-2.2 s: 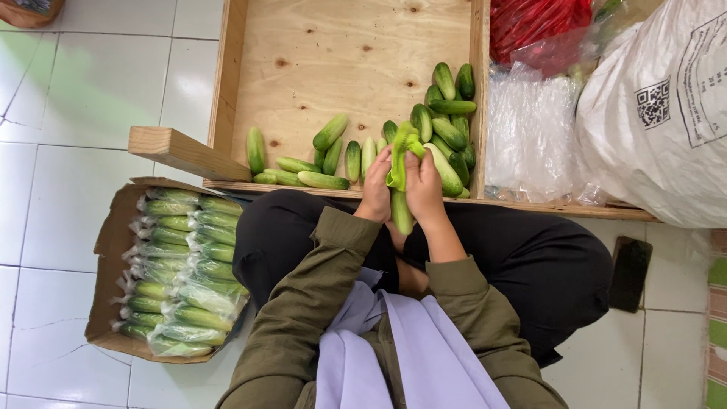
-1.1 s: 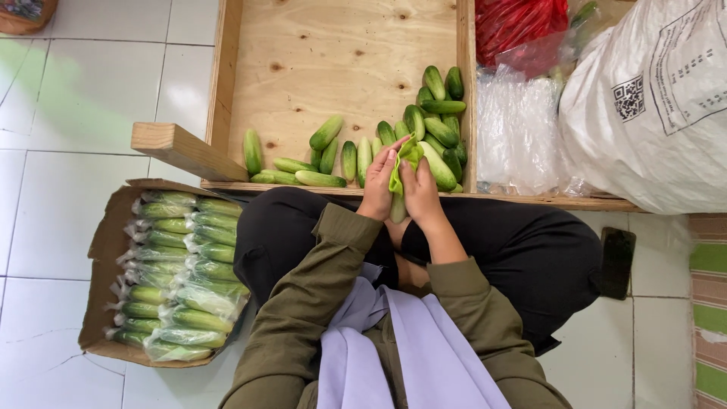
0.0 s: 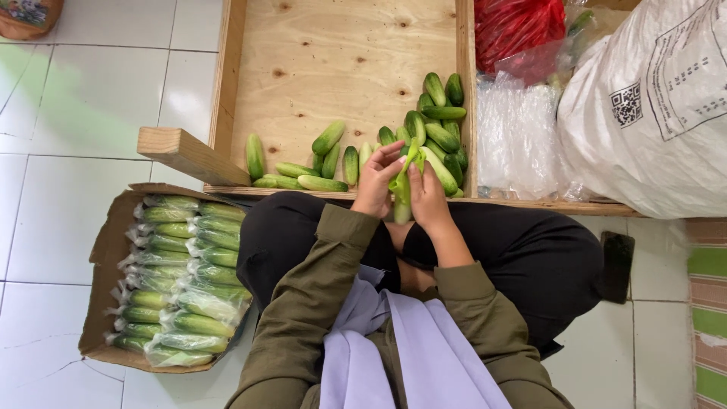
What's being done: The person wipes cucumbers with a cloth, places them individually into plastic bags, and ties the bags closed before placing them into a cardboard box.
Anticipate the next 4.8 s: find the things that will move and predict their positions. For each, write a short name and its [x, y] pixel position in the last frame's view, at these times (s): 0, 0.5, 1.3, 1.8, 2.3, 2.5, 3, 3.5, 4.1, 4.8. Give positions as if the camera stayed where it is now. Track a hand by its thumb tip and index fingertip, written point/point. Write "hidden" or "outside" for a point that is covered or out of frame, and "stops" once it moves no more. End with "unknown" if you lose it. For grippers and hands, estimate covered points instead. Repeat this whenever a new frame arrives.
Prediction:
green cucumber: [402, 191] [396, 177] [402, 193] [382, 166] [400, 186] [393, 189] [399, 200] [393, 184] [365, 177] [374, 181]
lime green cloth: [407, 170] [399, 178] [415, 166] [386, 186] [400, 183] [393, 192] [407, 171] [396, 179] [401, 199] [402, 190]
left hand: [405, 159]/[400, 140] [394, 148]/[394, 141] [415, 160]/[412, 143] [374, 143]/[373, 132] [410, 161]/[405, 142] [408, 154]/[400, 142] [395, 156]/[409, 148] [384, 152]/[396, 146] [327, 146]/[336, 143] [340, 149]/[348, 148]
right hand: [413, 160]/[409, 163] [387, 171]/[397, 173] [425, 151]/[405, 159] [379, 177]/[380, 176] [414, 161]/[399, 162] [403, 175]/[385, 174] [406, 168]/[401, 164] [393, 172]/[389, 181] [406, 208]/[413, 200] [407, 204]/[418, 192]

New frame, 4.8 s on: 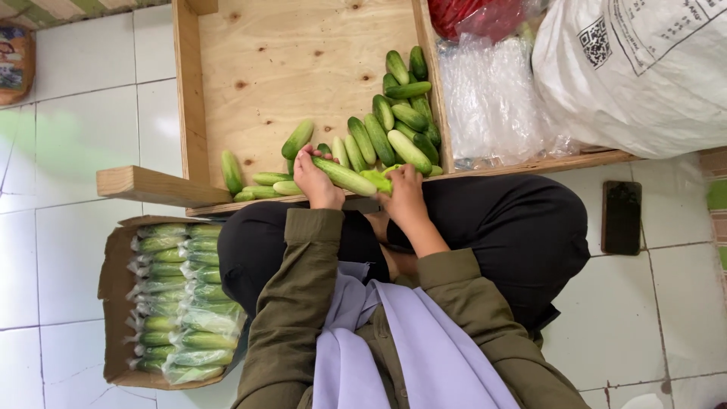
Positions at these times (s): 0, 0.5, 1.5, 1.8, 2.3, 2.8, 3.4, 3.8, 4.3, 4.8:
green cucumber: [343, 176] [367, 183] [480, 163] [473, 163] [473, 161] [472, 166] [479, 175] [433, 195] [439, 172] [445, 161]
lime green cloth: [381, 178] [392, 174] [396, 179] stops
clear plastic bag: hidden hidden hidden hidden hidden [451, 111] [426, 169] [387, 185] [366, 169] [389, 178]
left hand: [302, 152]/[310, 148] [337, 160]/[343, 162] [479, 134]/[461, 128] [477, 136]/[474, 135] [481, 133]/[472, 127] [451, 137]/[446, 126] [411, 194]/[420, 189] [384, 176]/[390, 166] [369, 169]/[355, 163] [378, 185]/[373, 180]
right hand: [380, 193]/[389, 179] [369, 202]/[392, 166] [469, 164]/[482, 152] [463, 164]/[474, 157] [465, 161]/[471, 155] [467, 161]/[474, 154] [446, 176]/[469, 162] [403, 201]/[422, 181] [436, 196]/[463, 162] [441, 170]/[483, 141]

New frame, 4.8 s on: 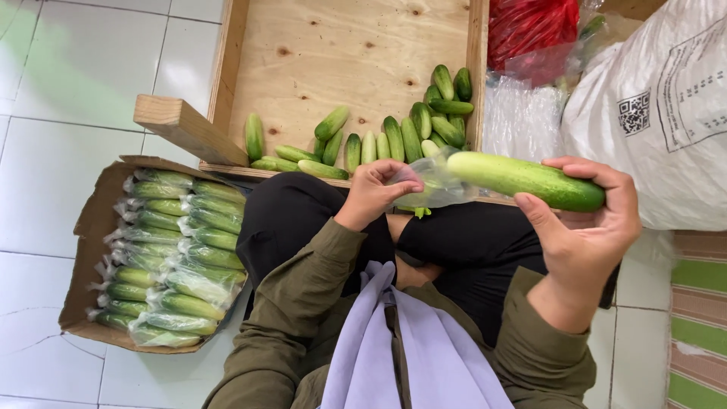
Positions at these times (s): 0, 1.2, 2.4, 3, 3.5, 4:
green cucumber: [525, 182] [398, 193] [401, 198] [389, 190] [373, 171] [378, 171]
clear plastic bag: [435, 184] [403, 203] [429, 176] [403, 158] [370, 142] [371, 142]
left hand: [423, 188]/[417, 182] [413, 198]/[415, 187] [423, 210]/[420, 200] [419, 185]/[416, 178] [392, 149]/[386, 148] [390, 146]/[387, 137]
right hand: [518, 189]/[570, 173] [419, 186]/[426, 184] [417, 206]/[427, 172] [478, 155]/[472, 145] [407, 188]/[411, 182] [409, 182]/[415, 182]

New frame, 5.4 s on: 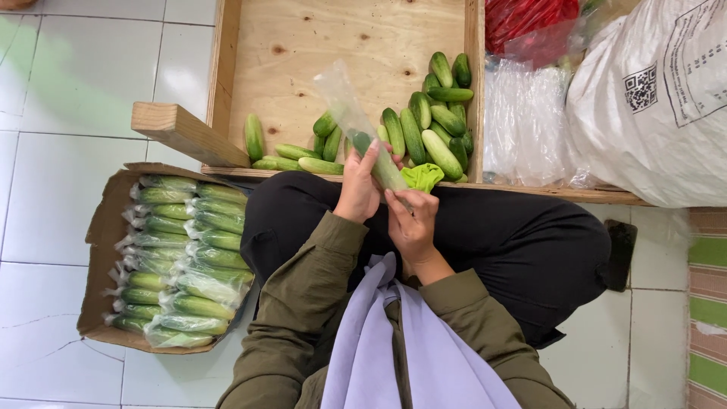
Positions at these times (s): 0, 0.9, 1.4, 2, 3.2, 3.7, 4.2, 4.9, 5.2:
green cucumber: [379, 165] [378, 189] [413, 198] [405, 204] [450, 279] [434, 182] [415, 178] [410, 175] [411, 182]
clear plastic bag: [366, 141] [370, 164] [422, 176] [428, 182] [453, 268] [432, 179] [414, 176] [407, 171] [408, 174]
left hand: [376, 141]/[378, 141] [382, 152]/[385, 158] [434, 202]/[425, 200] [437, 202]/[421, 213] [459, 240]/[458, 241] [418, 142]/[415, 142] [397, 150]/[396, 149] [401, 153]/[395, 163] [404, 161]/[399, 165]
right hand: [391, 196]/[384, 189] [401, 212]/[399, 203] [415, 182]/[426, 173] [462, 158]/[488, 122] [472, 216]/[477, 204] [400, 166]/[403, 171] [384, 174]/[387, 169] [383, 177]/[387, 179] [394, 184]/[400, 193]

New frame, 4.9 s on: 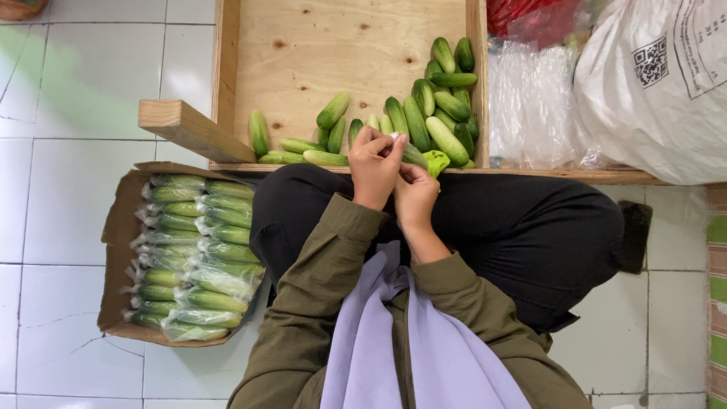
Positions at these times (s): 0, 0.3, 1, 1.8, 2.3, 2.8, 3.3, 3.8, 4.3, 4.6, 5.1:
green cucumber: [413, 159] [414, 166] [420, 183] [419, 185] [422, 191] [424, 192] [417, 190] [421, 185] [420, 192] [425, 184] [421, 194]
clear plastic bag: [410, 155] [410, 158] [419, 175] [416, 183] [419, 190] [421, 192] [415, 188] [419, 184] [419, 192] [425, 183] [419, 194]
left hand: [403, 136]/[397, 146] [407, 144]/[401, 149] [425, 158]/[418, 159] [425, 173]/[418, 167] [425, 183]/[425, 173] [427, 181]/[429, 170] [414, 153]/[414, 149] [418, 158]/[424, 155] [428, 172]/[422, 172] [428, 168]/[433, 162] [434, 169]/[433, 161]
right hand: [386, 163]/[390, 164] [397, 169]/[404, 177] [425, 153]/[429, 162] [430, 157]/[425, 147] [425, 170]/[422, 166] [425, 166]/[424, 173] [418, 150]/[419, 162] [423, 158]/[426, 166] [428, 166]/[428, 168] [437, 153]/[433, 164] [440, 151]/[437, 162]

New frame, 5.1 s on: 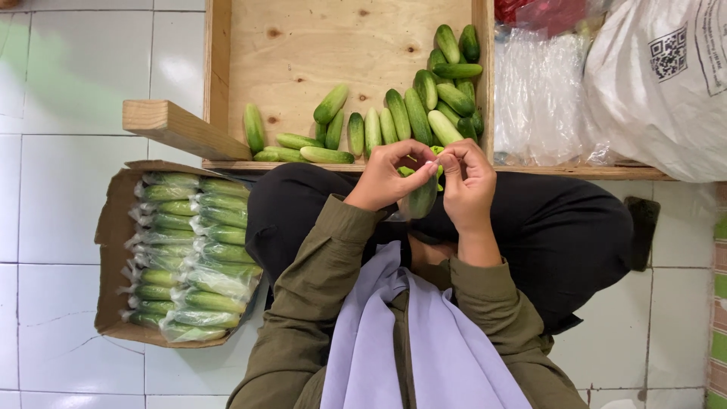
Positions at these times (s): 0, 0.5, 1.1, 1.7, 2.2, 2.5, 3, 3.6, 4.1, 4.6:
green cucumber: [421, 193] [416, 184] [338, 178] [174, 183] [206, 189] [213, 192] [216, 183] [216, 185] [209, 190] [221, 186]
clear plastic bag: [420, 193] [415, 185] [336, 179] [172, 183] [204, 188] [211, 191] [213, 181] [213, 184] [207, 189] [219, 185]
left hand: [436, 167]/[435, 159] [400, 127]/[397, 132] [213, 191]/[214, 188] [244, 208]/[224, 207] [244, 209]/[221, 206] [243, 212]/[220, 208] [239, 214]/[219, 207] [219, 203]/[205, 201] [215, 208]/[205, 205] [216, 209]/[204, 206]
right hand: [443, 149]/[440, 160] [433, 156]/[391, 187] [346, 198]/[331, 176] [190, 196]/[168, 166] [230, 190]/[211, 174] [234, 197]/[222, 177] [239, 191]/[230, 169] [229, 188]/[228, 172] [224, 187]/[219, 173] [243, 189]/[232, 176]

